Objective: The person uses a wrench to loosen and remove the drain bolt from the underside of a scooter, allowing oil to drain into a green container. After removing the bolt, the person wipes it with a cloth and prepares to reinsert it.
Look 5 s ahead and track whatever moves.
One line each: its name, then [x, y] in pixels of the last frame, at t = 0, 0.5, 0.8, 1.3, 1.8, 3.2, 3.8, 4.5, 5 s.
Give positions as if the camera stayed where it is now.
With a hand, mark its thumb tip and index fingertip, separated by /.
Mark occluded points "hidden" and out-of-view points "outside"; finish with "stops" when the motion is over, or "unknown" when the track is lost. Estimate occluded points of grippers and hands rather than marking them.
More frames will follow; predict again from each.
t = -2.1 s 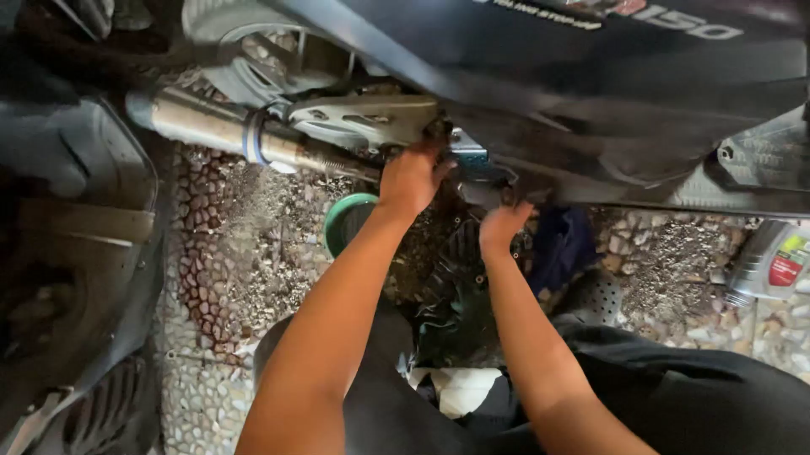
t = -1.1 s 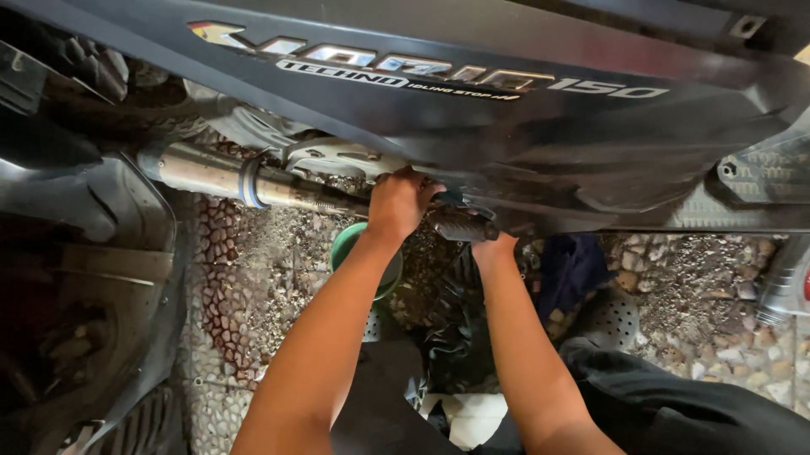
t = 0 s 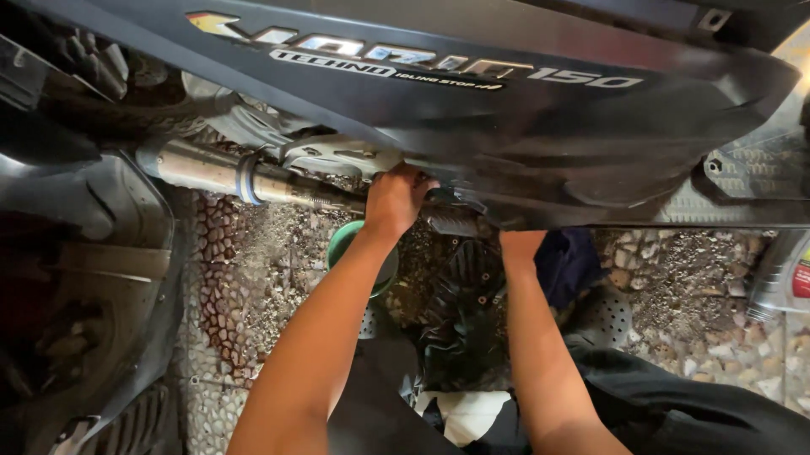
left hand: [436, 184]/[420, 173] [436, 185]/[418, 172] [437, 187]/[428, 169] [446, 192]/[431, 183] [441, 192]/[445, 191] [440, 183]/[433, 180] [444, 192]/[442, 184] [448, 187]/[440, 189] [443, 182]/[441, 179]
right hand: [502, 212]/[513, 192] [494, 210]/[531, 201] [495, 221]/[504, 202] [498, 229]/[524, 214] [486, 292]/[490, 292] [507, 177]/[510, 184] [489, 179]/[501, 172] [491, 297]/[497, 284] [523, 315]/[532, 311]

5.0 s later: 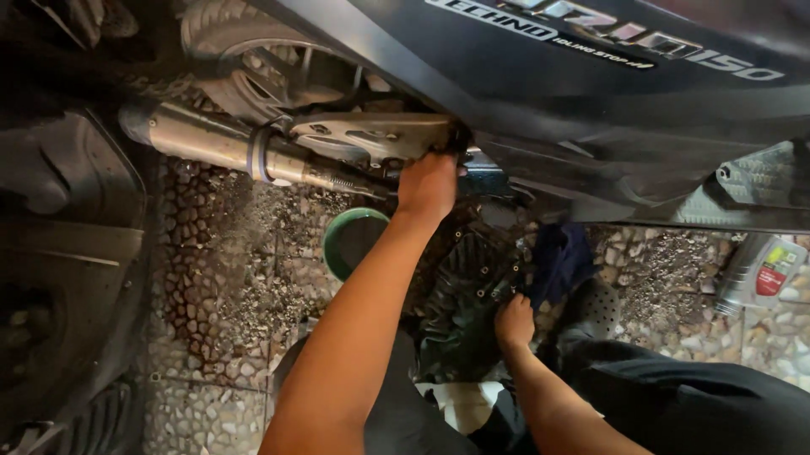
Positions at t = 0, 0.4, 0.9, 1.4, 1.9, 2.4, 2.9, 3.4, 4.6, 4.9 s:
metal wrench: [516, 289] [515, 290] [495, 231] hidden hidden hidden hidden [497, 226] hidden hidden
right hand: [507, 301]/[515, 298] [511, 295]/[520, 297] [488, 221]/[492, 216] [493, 205]/[506, 200] [501, 192]/[515, 177] [525, 187]/[536, 177] [515, 195]/[528, 185] [524, 199]/[533, 184] [505, 196]/[498, 181] [503, 194]/[492, 180]

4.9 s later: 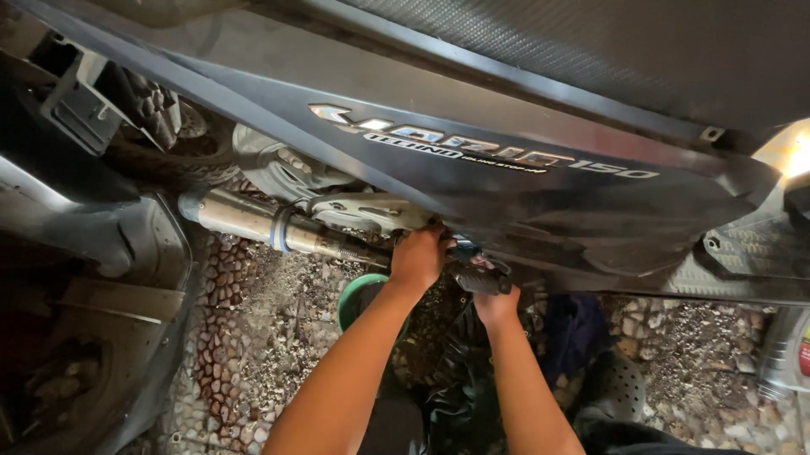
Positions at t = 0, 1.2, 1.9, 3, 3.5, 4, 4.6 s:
metal wrench: hidden hidden hidden hidden [501, 294] [481, 300] [484, 296]
right hand: [504, 264]/[493, 251] [524, 257]/[503, 240] [524, 261]/[507, 245] [512, 263]/[501, 250] [523, 265]/[537, 254] [505, 278]/[510, 258] [533, 251]/[512, 236]

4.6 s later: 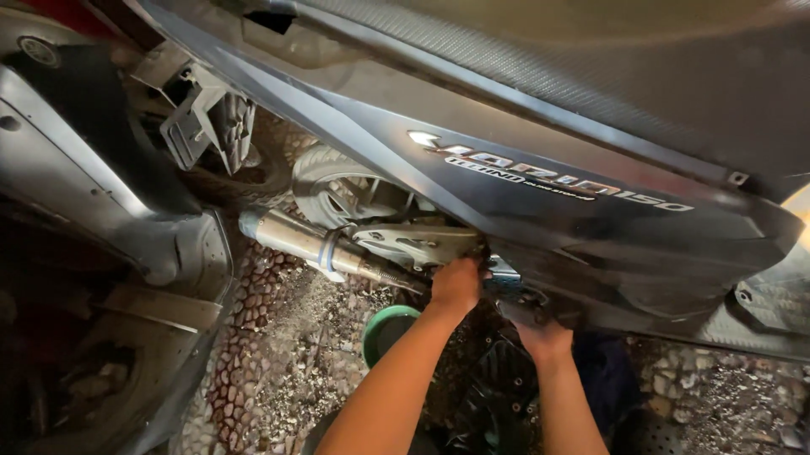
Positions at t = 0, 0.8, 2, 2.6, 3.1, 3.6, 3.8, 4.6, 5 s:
right hand: [565, 288]/[543, 273] [532, 317]/[539, 294] [518, 311]/[534, 291] [562, 296]/[553, 279] [558, 296]/[557, 282] [554, 286]/[537, 281] [539, 292]/[525, 285] [532, 305]/[537, 285] [551, 288]/[538, 274]

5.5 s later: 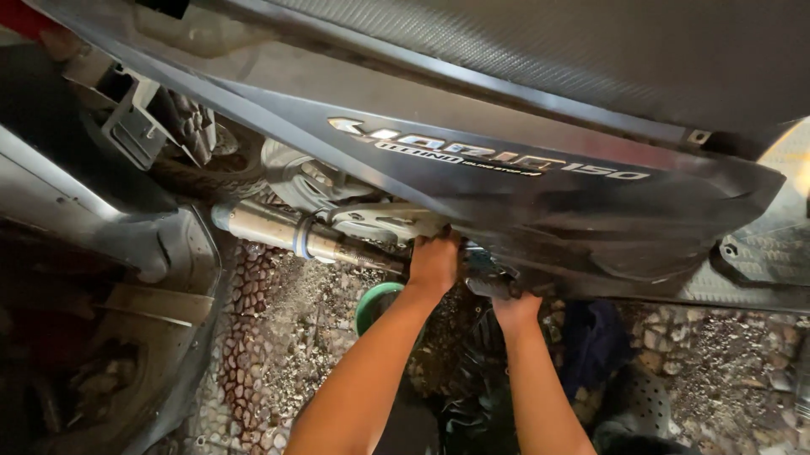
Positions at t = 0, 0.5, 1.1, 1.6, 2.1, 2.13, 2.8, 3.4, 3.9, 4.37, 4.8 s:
right hand: [541, 260]/[522, 242] [532, 275]/[546, 258] [538, 270]/[553, 264] [519, 277]/[541, 265] [538, 267]/[525, 250] [539, 266]/[524, 249] [540, 256]/[526, 239] [534, 273]/[550, 260] [535, 271]/[528, 257] [508, 279]/[521, 257] [502, 279]/[510, 261]

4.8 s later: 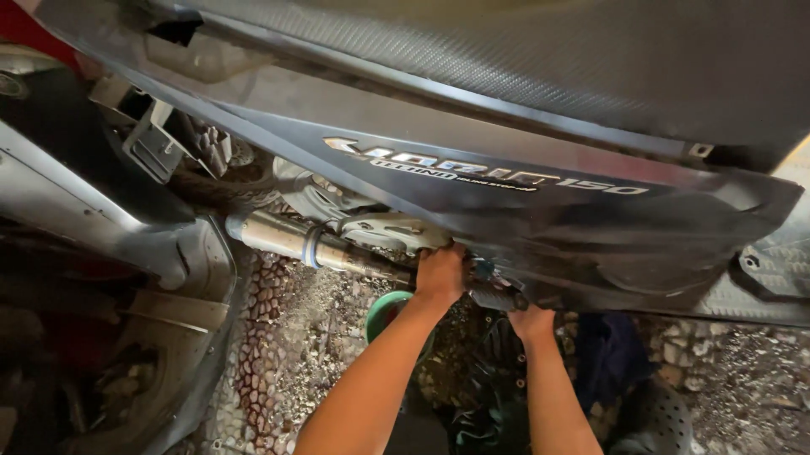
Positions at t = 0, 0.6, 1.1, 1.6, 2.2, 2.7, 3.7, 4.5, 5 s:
metal wrench: hidden hidden [520, 319] [508, 322] hidden hidden [505, 326] [510, 318] [513, 313]
left hand: [469, 265]/[462, 252] [468, 267]/[463, 253] [464, 275]/[459, 257] [459, 269]/[460, 245] [456, 275]/[462, 249] [461, 272]/[461, 253] [454, 265]/[462, 247] [461, 267]/[464, 241] [454, 269]/[463, 242]
right hand: [511, 292]/[519, 274] [541, 286]/[528, 272] [537, 294]/[540, 277] [546, 291]/[560, 286] [540, 280]/[512, 269] [533, 278]/[507, 274] [546, 285]/[564, 276] [507, 292]/[520, 269] [531, 292]/[542, 278]

